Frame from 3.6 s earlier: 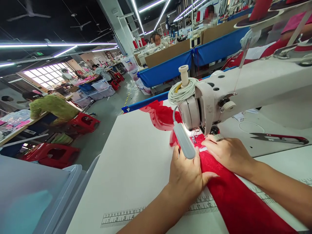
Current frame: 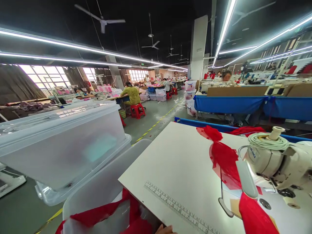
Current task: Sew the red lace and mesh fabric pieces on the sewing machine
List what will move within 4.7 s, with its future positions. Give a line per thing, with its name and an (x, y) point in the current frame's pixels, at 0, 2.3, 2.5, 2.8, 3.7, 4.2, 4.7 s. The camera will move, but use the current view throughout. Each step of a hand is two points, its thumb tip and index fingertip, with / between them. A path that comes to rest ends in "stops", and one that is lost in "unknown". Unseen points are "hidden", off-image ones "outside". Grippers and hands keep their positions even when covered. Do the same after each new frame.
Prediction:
red lace and mesh fabric piece: (256, 218) (256, 218) (256, 218) (256, 218) outside outside outside
chain of red fabric pieces: (115, 215) (115, 215) outside (137, 231) outside stops

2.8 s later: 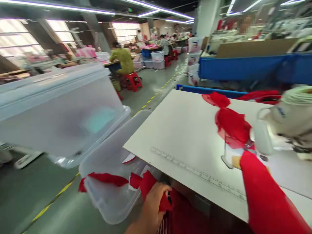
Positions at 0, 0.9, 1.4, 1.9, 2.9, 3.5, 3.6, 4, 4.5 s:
red lace and mesh fabric piece: (266, 198) outside outside outside outside outside outside outside outside
chain of red fabric pieces: (146, 185) (229, 203) stops
left hand: (161, 198)/(170, 190) (245, 186)/(242, 179) (278, 203)/(281, 196) outside/(276, 209) (310, 206)/(276, 218) (285, 197)/(271, 188) (274, 206)/(254, 189) (274, 180)/(263, 178) (263, 168)/(257, 172)

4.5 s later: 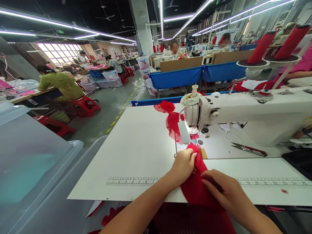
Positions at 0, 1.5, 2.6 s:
red lace and mesh fabric piece: (197, 182) (207, 179) (205, 176)
left hand: (196, 154)/(192, 160) (193, 157)/(195, 153) (186, 151)/(188, 153)
right hand: (205, 178)/(201, 179) (209, 148)/(203, 148) (201, 153)/(191, 150)

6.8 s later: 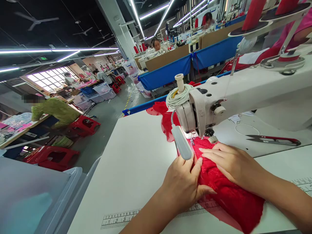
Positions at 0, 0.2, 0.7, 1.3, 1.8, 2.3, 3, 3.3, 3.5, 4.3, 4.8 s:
red lace and mesh fabric piece: (225, 189) (224, 187) (224, 181) (225, 179) (223, 176) (219, 171) (219, 171) (218, 171) (219, 171) (216, 168) (212, 164)
red lace and mesh fabric piece: (169, 125) (169, 125) (169, 125) (169, 125) (169, 125) (169, 125) (169, 125) (169, 125) (169, 125) (169, 125) (166, 117)
left hand: (221, 197)/(201, 160) (221, 195)/(201, 157) (214, 182)/(200, 152) (216, 180)/(201, 159) (219, 187)/(200, 156) (212, 177)/(198, 151) (214, 180)/(199, 156) (216, 185)/(199, 155) (216, 185)/(199, 154) (213, 177)/(197, 150) (174, 126)/(173, 123)
right hand: (220, 159)/(202, 154) (218, 157)/(201, 154) (208, 154)/(199, 150) (221, 154)/(202, 156) (220, 151)/(201, 153) (212, 144)/(201, 149) (219, 149)/(205, 156) (220, 149)/(205, 154) (221, 148)/(205, 154) (216, 144)/(204, 151) (217, 144)/(204, 151)

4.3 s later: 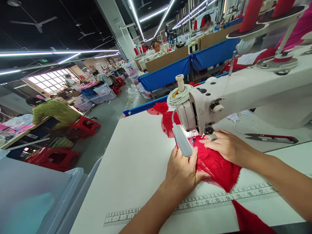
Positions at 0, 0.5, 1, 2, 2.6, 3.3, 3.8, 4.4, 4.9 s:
red lace and mesh fabric piece: (215, 165) (212, 162) (211, 161) (194, 154) (200, 155) (200, 156) (203, 159) (206, 162) (205, 155)
red lace and mesh fabric piece: (168, 124) (167, 116) stops
red lace and mesh fabric piece: (251, 220) (251, 220) (251, 220) hidden hidden (251, 209) stops
left hand: (213, 174)/(197, 148) (175, 126)/(173, 122) (205, 175)/(205, 176) (195, 166)/(199, 173) (202, 176)/(206, 181) (202, 180)/(208, 178) (204, 178)/(208, 181) (190, 166)/(198, 170) (189, 157)/(197, 160)
right hand: (216, 142)/(204, 149) (216, 142)/(205, 149) (212, 137)/(207, 135) unknown

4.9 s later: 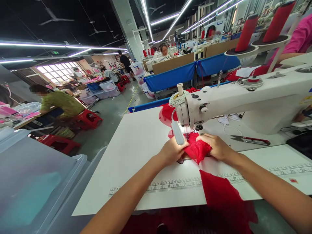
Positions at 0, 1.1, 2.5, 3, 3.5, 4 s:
red lace and mesh fabric piece: (195, 148) (196, 138) (195, 154) (195, 153) (195, 152) (194, 150)
left hand: (182, 149)/(188, 151) (191, 146)/(184, 148) (203, 170)/(193, 151) (200, 171)/(193, 150) (197, 164)/(190, 147) (195, 162)/(189, 149)
right hand: (202, 145)/(197, 145) (205, 134)/(202, 135) (206, 151)/(199, 153) (205, 150)/(197, 151) (204, 149)/(199, 150) (206, 149)/(198, 149)

